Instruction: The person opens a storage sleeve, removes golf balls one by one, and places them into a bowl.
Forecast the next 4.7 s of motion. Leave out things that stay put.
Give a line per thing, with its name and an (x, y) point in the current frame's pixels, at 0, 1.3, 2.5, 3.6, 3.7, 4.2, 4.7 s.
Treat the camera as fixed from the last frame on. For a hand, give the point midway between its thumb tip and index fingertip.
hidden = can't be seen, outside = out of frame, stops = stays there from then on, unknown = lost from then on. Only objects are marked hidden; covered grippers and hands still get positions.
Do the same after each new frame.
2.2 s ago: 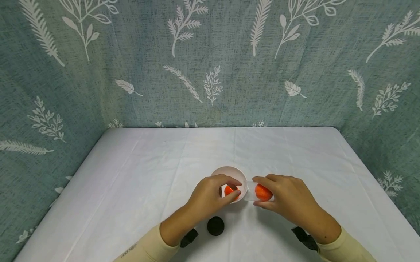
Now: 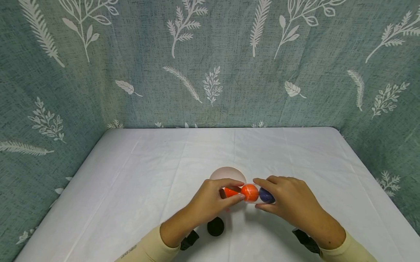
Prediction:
orange golf ball: (249, 193) (242, 191) (230, 181) (222, 180) stops
left hand: (239, 192) (238, 190) (227, 180) (218, 180) (217, 180) stops

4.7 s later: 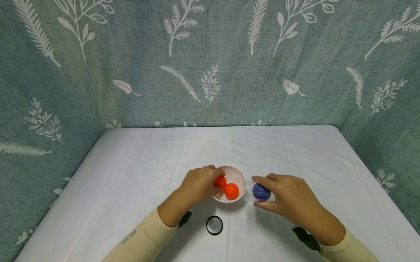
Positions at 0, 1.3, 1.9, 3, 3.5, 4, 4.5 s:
blue golf ball: (261, 191) (272, 198) hidden (268, 188) (260, 189) (263, 191) (255, 188)
left hand: (215, 183) (241, 197) (240, 194) (244, 189) (243, 190) (246, 193) (243, 189)

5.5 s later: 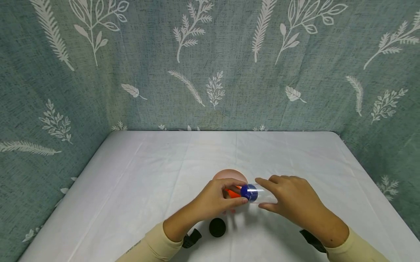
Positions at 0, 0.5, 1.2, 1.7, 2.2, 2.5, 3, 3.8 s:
clear plastic storage sleeve: (268, 194) (270, 193) (274, 192) (276, 192) (276, 192) (276, 192) (275, 189) (279, 175)
blue golf ball: (249, 193) (247, 192) (230, 189) (228, 192) (228, 194) stops
left hand: (243, 194) (242, 193) (226, 189) (225, 193) (225, 194) (224, 194) (225, 195) (221, 191)
right hand: (252, 194) (252, 193) (256, 192) (258, 192) (259, 192) (258, 192) (260, 187) (265, 170)

